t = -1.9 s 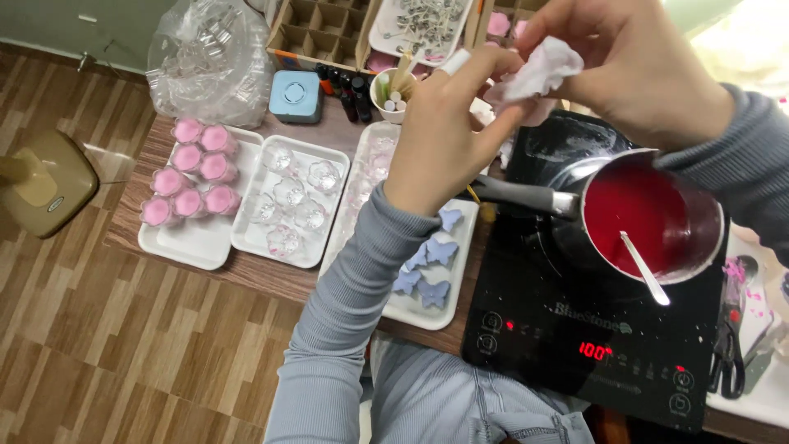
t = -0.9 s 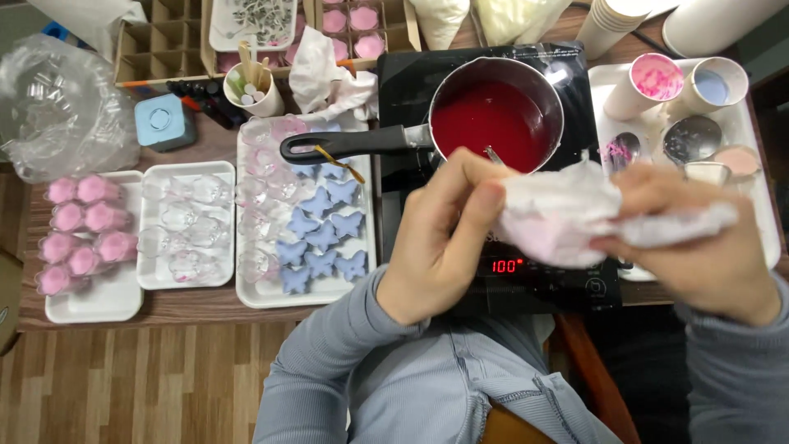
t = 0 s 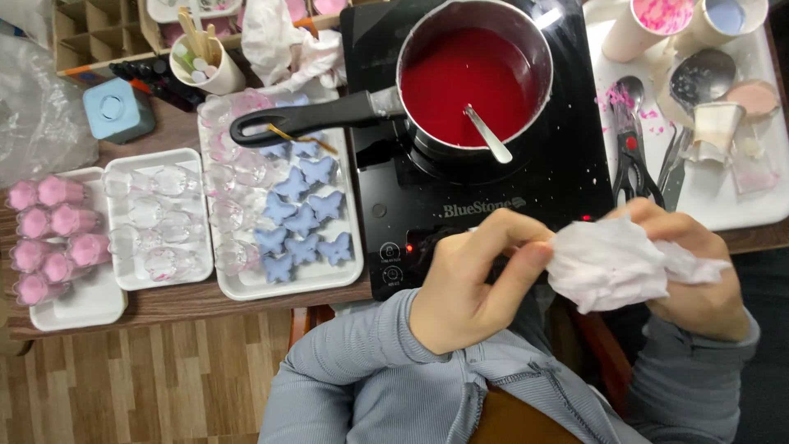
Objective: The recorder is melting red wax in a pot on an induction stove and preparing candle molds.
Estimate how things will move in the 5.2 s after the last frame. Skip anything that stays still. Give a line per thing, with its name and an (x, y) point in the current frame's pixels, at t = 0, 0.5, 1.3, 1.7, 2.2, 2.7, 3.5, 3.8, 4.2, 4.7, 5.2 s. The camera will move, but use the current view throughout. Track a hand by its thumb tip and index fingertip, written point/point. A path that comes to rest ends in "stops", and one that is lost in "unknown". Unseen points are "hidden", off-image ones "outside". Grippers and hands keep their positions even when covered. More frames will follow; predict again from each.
crumpled white tissue: (610, 263) (648, 157) (579, 105) (589, 148) (592, 104) (590, 72) (605, 102) (612, 96) (636, 82) (622, 95) (643, 71)
left hand: (543, 248)/(542, 242) (590, 259)/(572, 174) (533, 260)/(545, 221) (532, 257)/(543, 216) (527, 257)/(534, 212) (527, 261)/(532, 213) (523, 262)/(528, 213) (527, 263)/(527, 211) (528, 268)/(527, 211) (525, 274)/(522, 212) (526, 278)/(521, 214)
right hand: (626, 285)/(628, 243) (674, 176)/(669, 154) (623, 149)/(578, 103) (626, 191)/(591, 140) (628, 147)/(595, 101) (621, 112)/(589, 68) (609, 126)/(606, 96) (602, 103)/(607, 84) (627, 87)/(635, 71) (606, 101)/(613, 86) (631, 76)/(637, 55)

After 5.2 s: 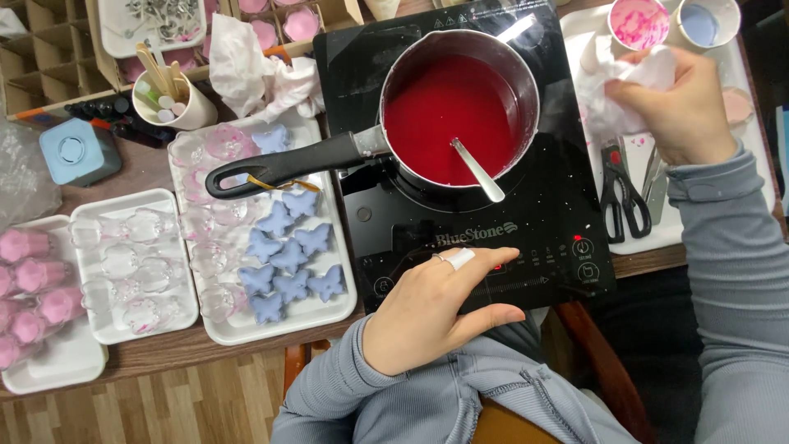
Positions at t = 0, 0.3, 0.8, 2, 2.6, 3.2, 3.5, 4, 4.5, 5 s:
crumpled white tissue: (620, 89) (563, 105) (561, 132) (562, 209) (606, 113) (603, 122) (601, 121) (597, 122) (627, 110) (552, 29)
left hand: (522, 320)/(512, 251) (528, 317)/(518, 250) (540, 299)/(532, 236) (539, 311)/(544, 240) (529, 313)/(534, 242) (533, 315)/(538, 241) (535, 317)/(539, 243) (538, 322)/(542, 245) (537, 329)/(537, 247) (526, 333)/(526, 253)
right hand: (608, 93)/(613, 73) (574, 114)/(567, 100) (587, 152)/(564, 127) (599, 217)/(567, 202) (596, 113)/(598, 89) (593, 123)/(589, 103) (591, 120)/(586, 101) (585, 115)/(580, 104) (620, 103)/(614, 86) (555, 33)/(555, 16)

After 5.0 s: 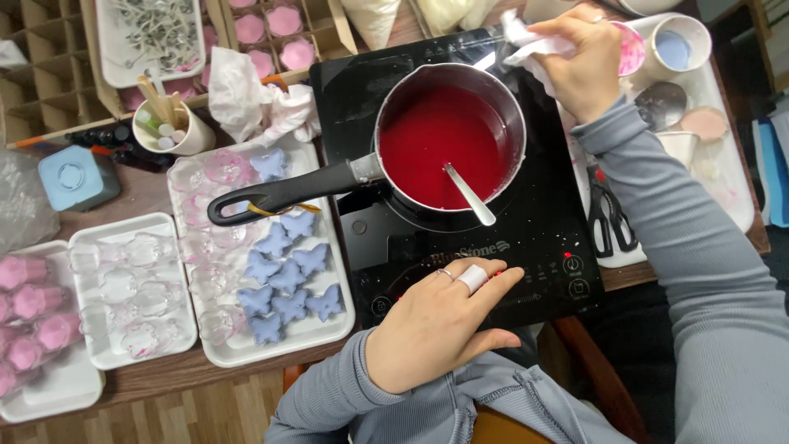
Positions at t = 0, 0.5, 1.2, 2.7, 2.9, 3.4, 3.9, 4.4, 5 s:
crumpled white tissue: (530, 47) (540, 160) (485, 233) (488, 241) (470, 239) (376, 233) (360, 141) (355, 104) (363, 190)
steel saucepan with black handle: (449, 138) (449, 138) (449, 138) (449, 138) (449, 138) (449, 138) (449, 138) (452, 117) (429, 121)
left hand: (517, 345)/(514, 267) (494, 344)/(497, 266) (446, 331)/(438, 269) (359, 272)/(359, 237) (362, 276)/(358, 238) (383, 282)/(385, 241) (362, 198)/(368, 185) (351, 168)/(356, 138) (352, 236)/(365, 201)
right hand: (533, 50)/(532, 35) (567, 168)/(531, 153) (500, 257)/(484, 220) (502, 272)/(471, 230) (478, 268)/(460, 231) (404, 289)/(390, 250) (415, 308)/(396, 269) (420, 316)/(400, 279) (453, 305)/(432, 270)

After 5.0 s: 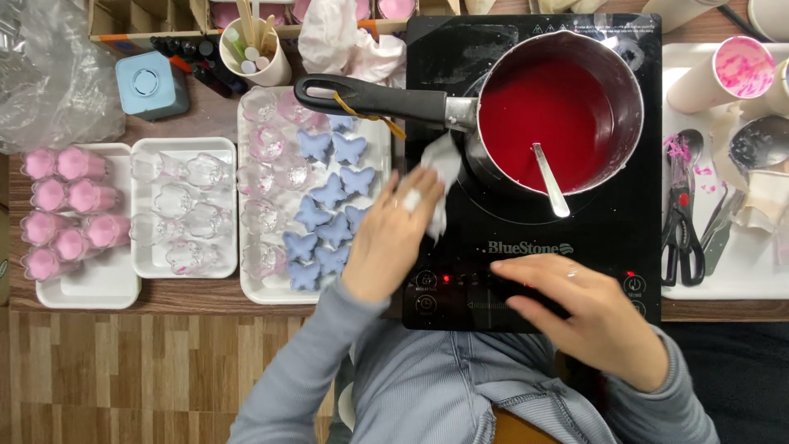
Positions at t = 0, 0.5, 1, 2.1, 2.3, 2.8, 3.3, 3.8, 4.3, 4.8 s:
crumpled white tissue: (440, 170) (504, 247) (583, 240) (470, 235) (485, 238) (483, 247) (492, 243) (475, 243) (494, 248) (513, 246)
left hand: (417, 214)/(440, 181) (472, 280)/(492, 251) (558, 266)/(578, 241) (459, 250)/(468, 223) (447, 247)/(455, 221) (447, 247)/(453, 219) (449, 249)/(453, 219) (456, 250)/(457, 217) (454, 254)/(452, 217) (459, 256)/(456, 218)
right hand: (511, 306)/(499, 267) (583, 281)/(582, 242) (609, 262)/(611, 229) (496, 264)/(470, 243) (518, 268)/(489, 250) (513, 273)/(475, 255) (523, 271)/(487, 251) (506, 267)/(472, 247) (524, 274)/(491, 253) (547, 269)/(511, 253)

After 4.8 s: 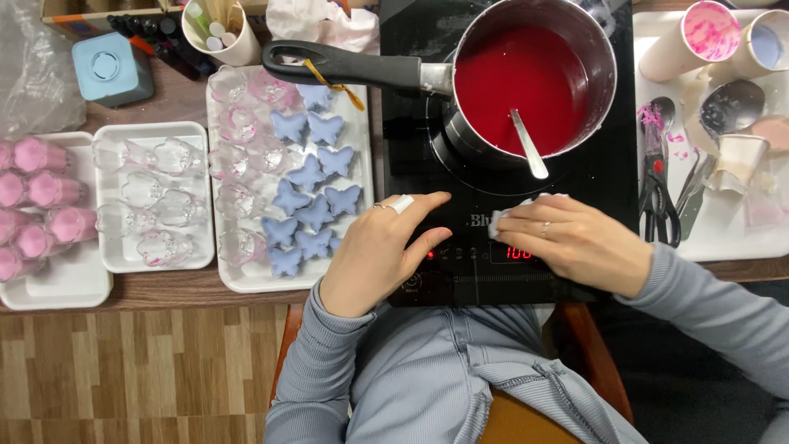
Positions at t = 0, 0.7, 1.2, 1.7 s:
crumpled white tissue: (501, 222) (490, 203) (478, 207) (466, 217)
right hand: (535, 243)/(499, 229) (521, 232)/(487, 209) (510, 232)/(477, 210) (497, 237)/(467, 221)

